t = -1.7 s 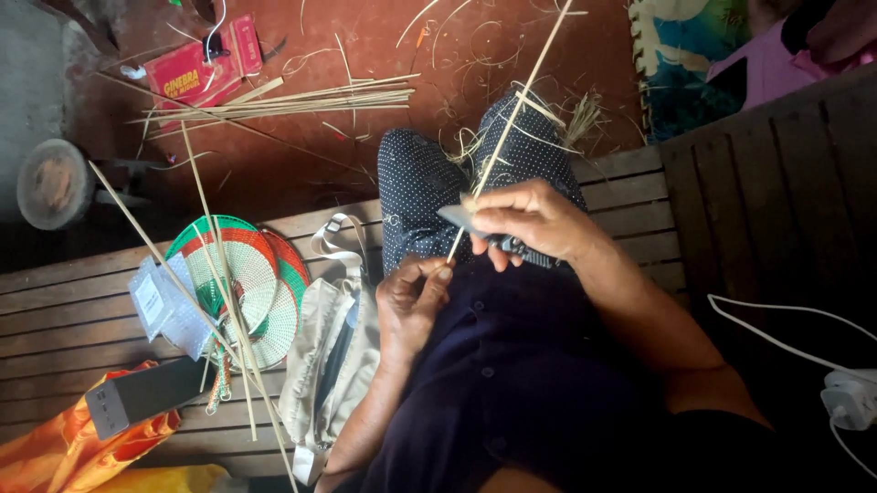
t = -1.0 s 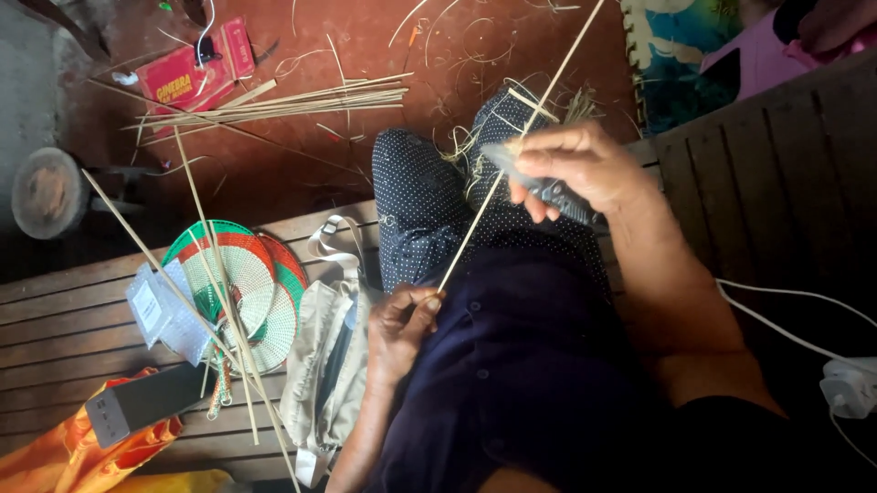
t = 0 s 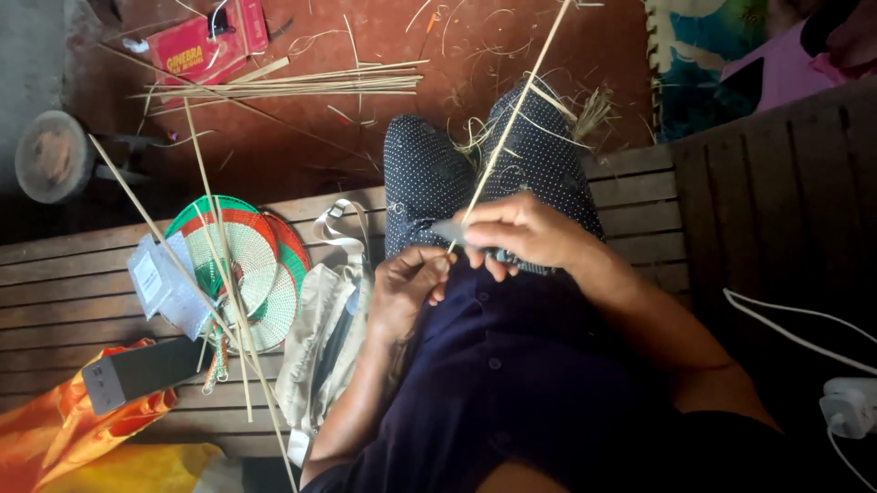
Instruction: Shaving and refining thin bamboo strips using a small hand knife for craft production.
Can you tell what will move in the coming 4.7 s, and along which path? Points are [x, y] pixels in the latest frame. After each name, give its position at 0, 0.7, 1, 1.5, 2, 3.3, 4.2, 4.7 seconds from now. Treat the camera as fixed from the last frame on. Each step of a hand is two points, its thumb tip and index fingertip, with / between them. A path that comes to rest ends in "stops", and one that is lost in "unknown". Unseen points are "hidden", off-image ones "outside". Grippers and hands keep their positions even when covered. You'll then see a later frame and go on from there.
small black-handled knife: [491, 249] [565, 171] [617, 132] [472, 254] [499, 220] [581, 171] [632, 119] [556, 147]
thin bamboo strip: [511, 120] [537, 146] [497, 201] [497, 109] [520, 119] [159, 181] [562, 109] [522, 126]
left hand: [447, 262]/[449, 259] [432, 301]/[435, 297] [397, 319]/[404, 310] [429, 238]/[425, 243] [425, 253]/[424, 256] [230, 182]/[229, 185] [315, 239]/[321, 234] [445, 238]/[452, 222]
right hand: [475, 232]/[451, 226] [549, 142]/[526, 144] [609, 94]/[589, 81] [451, 233]/[427, 211] [478, 194]/[455, 188] [572, 136]/[559, 128] [644, 74]/[630, 65] [539, 107]/[525, 103]

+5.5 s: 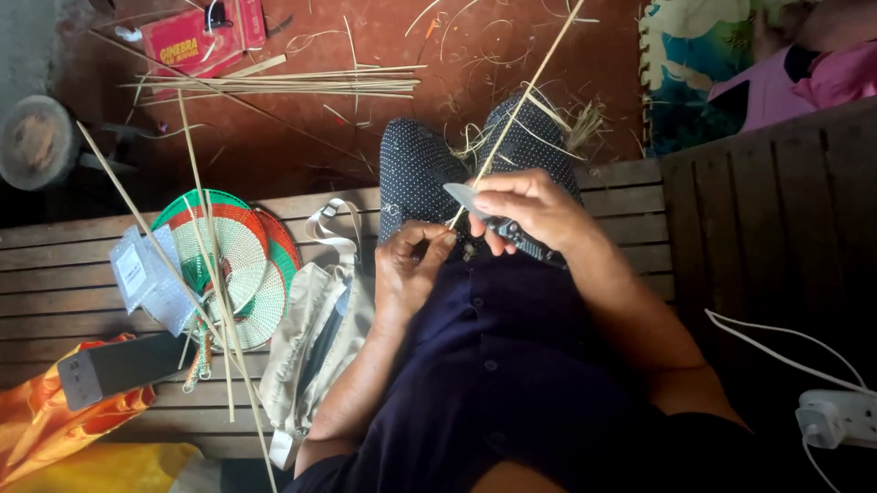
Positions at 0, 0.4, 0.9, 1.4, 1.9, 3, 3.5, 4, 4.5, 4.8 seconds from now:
small black-handled knife: [499, 223] [528, 202] [515, 228] [505, 240] [520, 220] [549, 196] [671, 103] [484, 248] [520, 215] [550, 171]
thin bamboo strip: [514, 114] [530, 121] [530, 124] [523, 119] [530, 125] [538, 141] [432, 125] [495, 118] [514, 139] [510, 156]
left hand: [453, 235]/[449, 234] [450, 251]/[447, 249] [460, 251]/[456, 248] [461, 245]/[460, 246] [456, 260]/[454, 259] [445, 272]/[442, 270] [386, 278]/[391, 271] [448, 245]/[446, 249] [447, 275]/[448, 272] [428, 293]/[429, 287]
right hand: [479, 201]/[462, 205] [507, 171]/[488, 163] [495, 203]/[477, 203] [486, 217]/[468, 215] [505, 190]/[489, 193] [531, 166]/[514, 156] [671, 48]/[662, 37] [466, 230]/[444, 223] [501, 188]/[482, 190] [532, 139]/[516, 140]

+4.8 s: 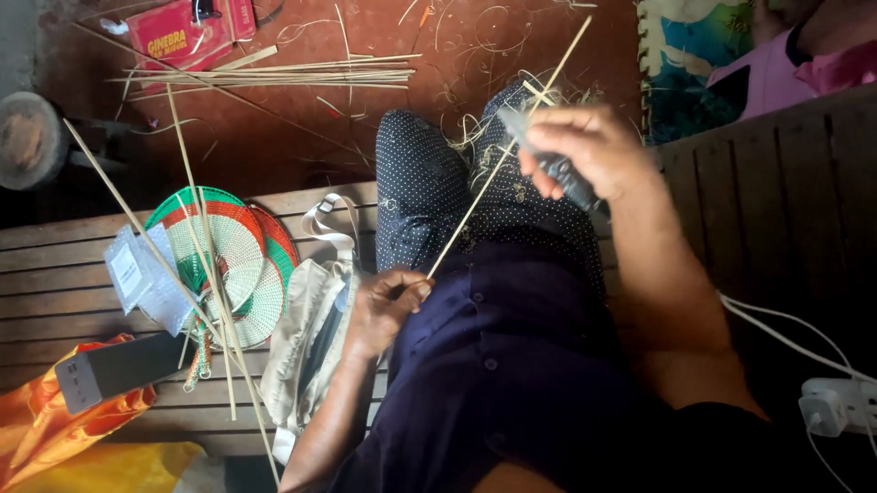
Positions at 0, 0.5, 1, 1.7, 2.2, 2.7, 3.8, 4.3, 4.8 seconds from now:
small black-handled knife: [551, 163] [566, 154] [480, 233] [580, 143] [551, 185] [536, 149] [487, 221] [500, 219] [518, 208]
thin bamboo strip: [510, 148] [448, 124] [499, 118] [446, 197] [161, 161] [508, 111] [520, 80] [530, 89] [543, 98]
left hand: [428, 289]/[429, 283] [406, 254]/[407, 251] [431, 241]/[429, 243] [367, 271]/[369, 261] [167, 187]/[180, 184] [399, 180]/[400, 177] [441, 217]/[448, 220] [439, 234]/[446, 237] [437, 249]/[444, 251]
right hand: [532, 130]/[516, 132] [551, 122]/[535, 126] [457, 207]/[443, 208] [574, 102]/[558, 94] [536, 152]/[519, 138] [533, 99]/[523, 98] [465, 198]/[446, 202] [480, 192]/[458, 194] [498, 178]/[477, 172]

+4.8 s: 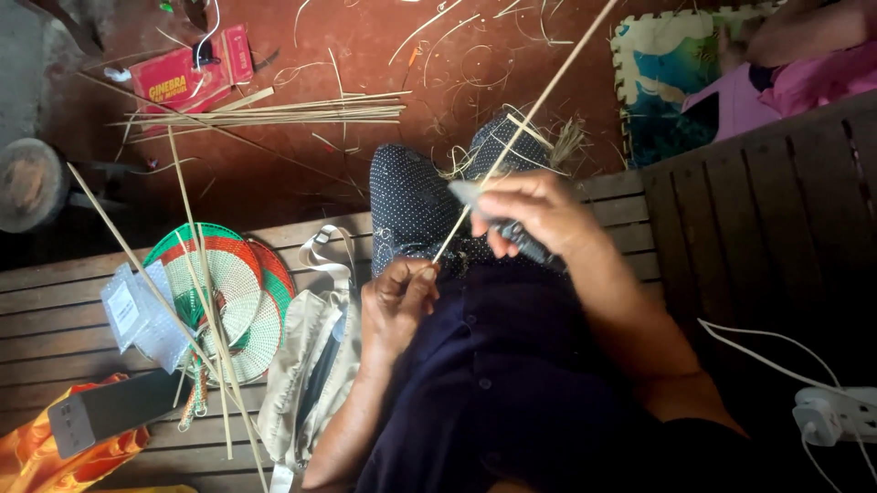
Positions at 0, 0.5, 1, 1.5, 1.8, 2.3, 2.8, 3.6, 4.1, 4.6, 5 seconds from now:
small black-handled knife: [506, 227] [491, 255] [502, 241] [528, 207] [561, 167] [649, 175] [605, 255] hidden hidden hidden hidden
thin bamboo strip: [522, 126] [505, 126] [515, 133] [522, 139] [512, 164] [338, 147] [372, 142] [529, 157] [372, 165] [459, 137] [539, 149]
left hand: [431, 270]/[437, 271] [437, 258]/[443, 260] [442, 268]/[449, 270] [436, 287]/[444, 287] [415, 303]/[422, 302] [322, 300]/[327, 295] [384, 237]/[380, 228] [401, 273]/[401, 269] [321, 268]/[330, 276] [367, 258]/[371, 259] [405, 254]/[404, 253]
right hand: [485, 200]/[465, 196] [472, 231]/[444, 212] [485, 219]/[459, 209] [511, 178]/[486, 169] [547, 133]/[529, 127] [674, 146]/[647, 149] [601, 247]/[610, 249] [510, 162]/[504, 158] [544, 217]/[550, 217] [536, 231]/[534, 210] [522, 253]/[513, 249]

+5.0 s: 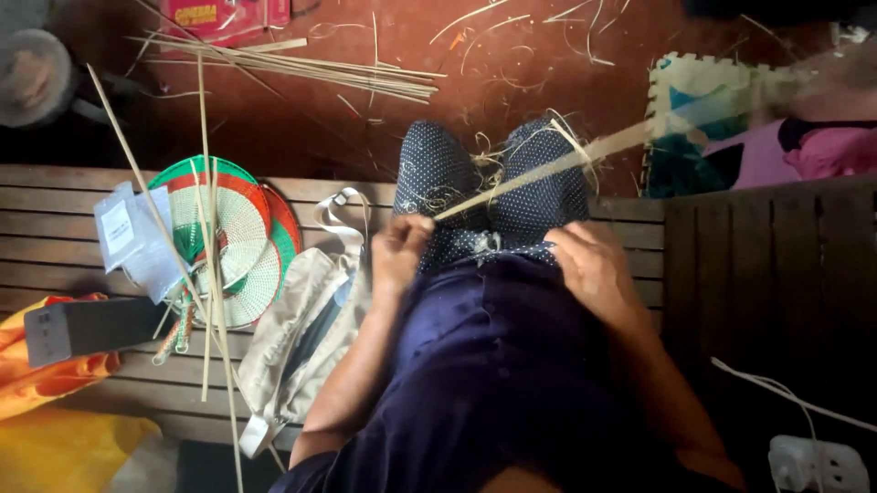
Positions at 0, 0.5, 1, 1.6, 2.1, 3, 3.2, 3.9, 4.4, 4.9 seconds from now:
thin bamboo strip: [589, 152] [659, 277] [635, 281] [646, 291] [604, 279] [449, 207] [372, 205] [418, 193] [304, 140] [405, 45]
left hand: [432, 227]/[432, 226] [476, 235]/[476, 232] [480, 212]/[482, 214] [486, 206]/[493, 210] [458, 206]/[461, 207] [229, 202]/[240, 199] [168, 211]/[180, 208] [14, 260]/[18, 241] [440, 181]/[456, 171] [371, 164]/[367, 162]
right hand: [549, 249]/[540, 244] [499, 238]/[491, 230] [499, 225]/[494, 221] [496, 213]/[494, 218] [489, 213]/[491, 219] [497, 213]/[497, 220] [501, 213]/[499, 219] [500, 220]/[495, 215] [499, 220]/[490, 220] [525, 242]/[513, 234]

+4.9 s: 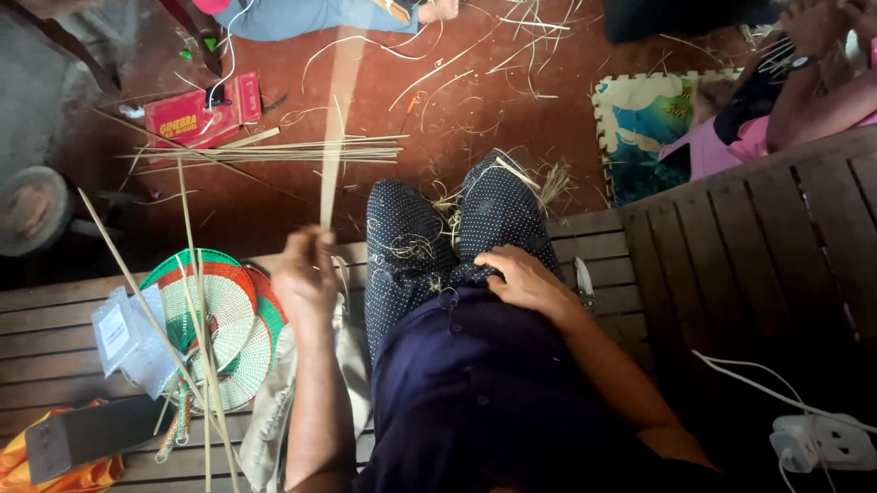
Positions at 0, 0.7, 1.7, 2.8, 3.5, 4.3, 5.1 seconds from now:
thin bamboo strip: [337, 130] [497, 268] [449, 253] [351, 165] [470, 230] [448, 241] [424, 273]
left hand: [328, 235]/[324, 233] [435, 265]/[439, 267] [320, 266]/[339, 255] [246, 258]/[240, 250] [351, 245]/[372, 241] [319, 265]/[332, 262] [286, 286]/[285, 284]
right hand: [490, 274]/[478, 269] [463, 270]/[448, 264] [467, 252]/[467, 254] [472, 239]/[474, 203] [502, 212]/[492, 210] [521, 207]/[512, 201] [578, 198]/[575, 192]

